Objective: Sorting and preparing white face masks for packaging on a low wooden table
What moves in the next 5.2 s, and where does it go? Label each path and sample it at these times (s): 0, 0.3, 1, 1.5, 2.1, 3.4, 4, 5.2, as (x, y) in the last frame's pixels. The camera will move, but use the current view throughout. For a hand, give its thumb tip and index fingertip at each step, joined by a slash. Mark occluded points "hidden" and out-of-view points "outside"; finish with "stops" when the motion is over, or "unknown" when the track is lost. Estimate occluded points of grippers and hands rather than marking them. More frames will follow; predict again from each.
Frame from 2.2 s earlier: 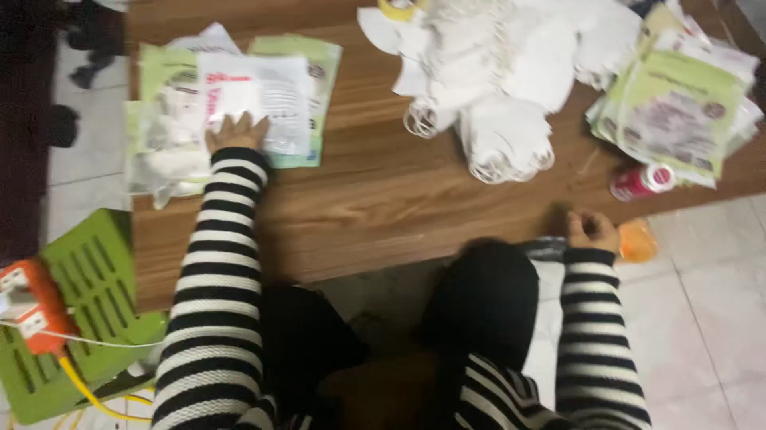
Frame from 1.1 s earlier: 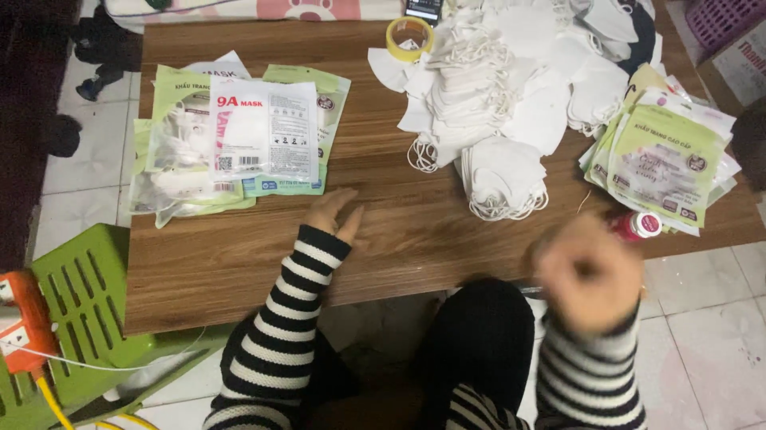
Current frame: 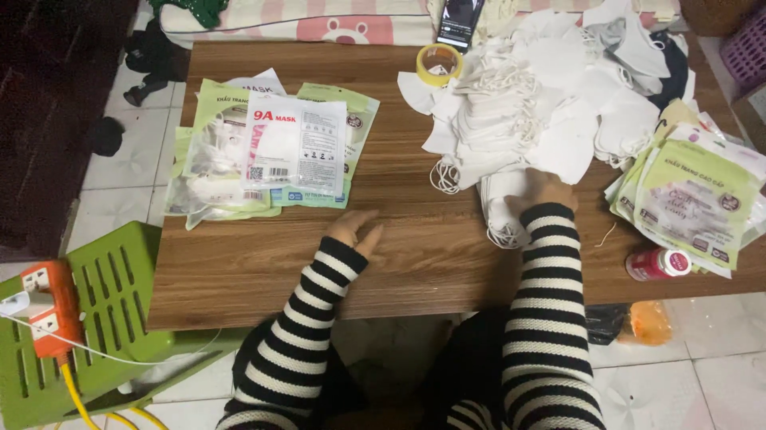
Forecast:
bunch of white face masks: (512, 197) (513, 193) (516, 196) (412, 237) (400, 231) (395, 229) (403, 243) (398, 234)
white face mask: hidden hidden hidden (528, 194) (510, 195) (407, 242) hidden hidden
left hand: (383, 226)/(377, 211) (384, 223)/(376, 210) (382, 227)/(379, 212) (388, 223)/(393, 214) (371, 212)/(378, 209) (377, 214)/(385, 211) (384, 222)/(392, 216) (374, 216)/(380, 210)
right hand: (509, 200)/(527, 175) (513, 195)/(530, 175) (536, 186)/(539, 179) (417, 226)/(423, 213) (507, 193)/(519, 174) (408, 223)/(415, 215) (406, 222)/(410, 213) (511, 201)/(515, 177)

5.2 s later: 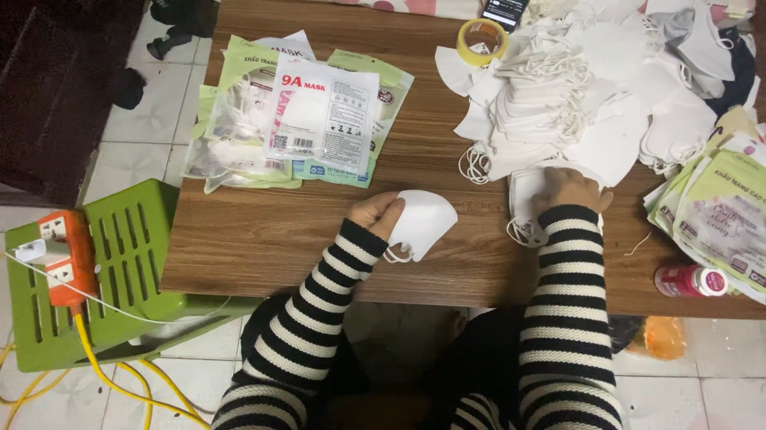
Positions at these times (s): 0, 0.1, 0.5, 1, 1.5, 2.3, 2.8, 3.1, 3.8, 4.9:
bunch of white face masks: (421, 221) (422, 222) (421, 221) (422, 221) (400, 200) (426, 238) (423, 224) (423, 225) (414, 213) (427, 228)
white face mask: (539, 195) (538, 196) (540, 194) (541, 193) (479, 219) hidden hidden hidden hidden hidden
white face mask: hidden hidden hidden hidden (562, 192) (562, 192) (546, 193) (545, 195) (502, 204) hidden
left hand: (400, 201)/(407, 196) (401, 202)/(408, 196) (400, 202)/(407, 195) (403, 202)/(407, 195) (390, 191)/(397, 185) (416, 216)/(422, 206) (407, 212)/(413, 201) (408, 211)/(414, 202) (400, 198)/(406, 191) (413, 204)/(416, 199)
right hand: (543, 196)/(549, 171) (541, 195)/(549, 172) (543, 197)/(552, 176) (541, 197)/(547, 183) (479, 211)/(490, 187) (431, 221)/(433, 214) (553, 201)/(582, 170) (551, 200)/(575, 178) (512, 197)/(531, 183) (429, 223)/(440, 199)

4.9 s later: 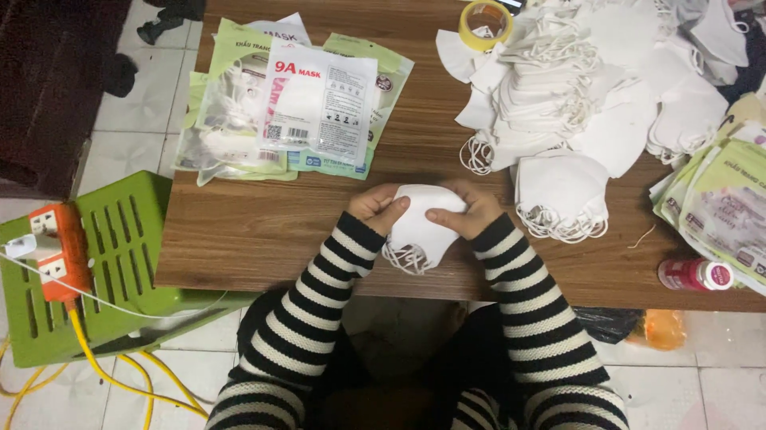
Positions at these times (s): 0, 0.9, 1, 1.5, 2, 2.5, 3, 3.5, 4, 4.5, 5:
bunch of white face masks: (424, 222) (423, 213) (424, 213) (425, 213) (419, 209) (401, 204) (424, 213) stops
white face mask: (560, 185) (551, 180) (552, 180) (552, 181) (550, 182) (464, 208) hidden hidden hidden hidden hidden
right hand: (426, 217)/(437, 192) (541, 184)/(589, 155) (543, 183)/(594, 149) (540, 188)/(591, 157) (565, 174)/(577, 168) (483, 192)/(489, 169) (453, 194)/(459, 184) (450, 199)/(455, 189) (494, 171)/(498, 164) (550, 188)/(605, 158) (582, 183)/(621, 159)

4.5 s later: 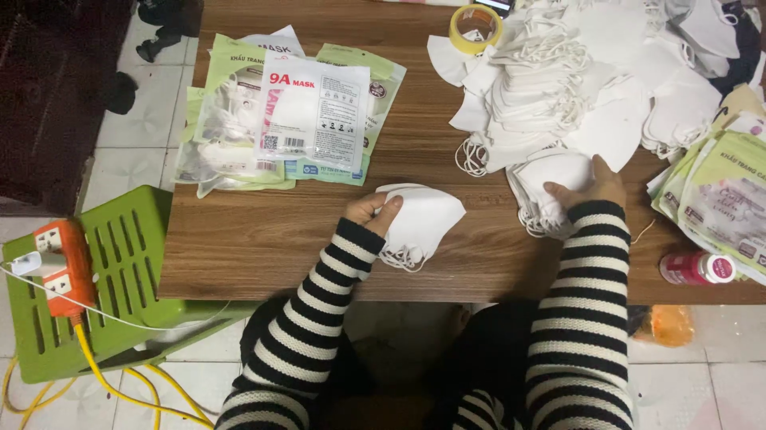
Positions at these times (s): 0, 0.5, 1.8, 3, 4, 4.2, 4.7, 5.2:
bunch of white face masks: (421, 221) (422, 220) (415, 211) (392, 184) (420, 225) (421, 221) stops
white face mask: (557, 182) (560, 184) (561, 181) (466, 198) hidden hidden hidden hidden
white face mask: hidden hidden hidden (571, 187) (571, 187) (571, 187) (556, 181) (584, 183)
left hand: (399, 202)/(402, 199) (398, 201)/(401, 198) (397, 210)/(403, 197) (394, 194)/(388, 179) (402, 210)/(412, 214) (401, 205)/(407, 210) (392, 193)/(398, 204) (393, 195)/(401, 202)
right hand: (546, 189)/(600, 158) (577, 183)/(615, 159) (602, 166)/(612, 164) (478, 183)/(476, 173) (440, 203)/(446, 179) (503, 178)/(526, 156) (555, 174)/(563, 160) (611, 174)/(616, 166)

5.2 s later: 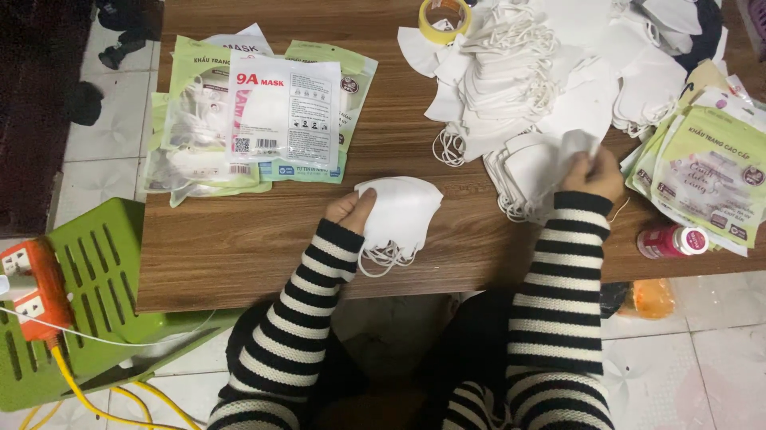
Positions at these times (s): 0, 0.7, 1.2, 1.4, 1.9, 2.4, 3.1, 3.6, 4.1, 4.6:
white face mask: (557, 167) (526, 172) (519, 176) (516, 174) (408, 207) hidden hidden hidden hidden hidden
white face mask: hidden hidden hidden hidden (532, 173) (532, 173) (519, 173) (519, 179) (518, 179) (419, 224)
right hand: (584, 156)/(588, 148) (526, 171)/(553, 142) (526, 175)/(544, 161) (524, 167)/(542, 157) (418, 203)/(428, 188) (399, 211)/(411, 203) (518, 181)/(543, 151) (520, 181)/(535, 165) (518, 179)/(533, 167) (419, 210)/(427, 204)

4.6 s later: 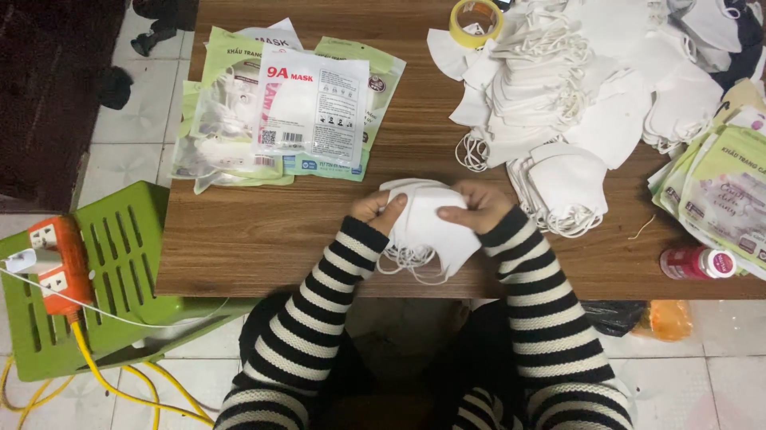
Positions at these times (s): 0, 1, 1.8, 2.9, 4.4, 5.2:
bunch of white face masks: (409, 215) (418, 216) (419, 215) (420, 224) (420, 211) (427, 216)
white face mask: (567, 183) (554, 185) (560, 182) (441, 235) hidden hidden
white face mask: hidden hidden hidden (569, 183) (552, 171) hidden
right hand: (439, 214)/(447, 208) (560, 185)/(568, 157) (571, 182)/(576, 170) (435, 221)/(437, 204) (583, 160)/(596, 162) (532, 164)/(542, 156)

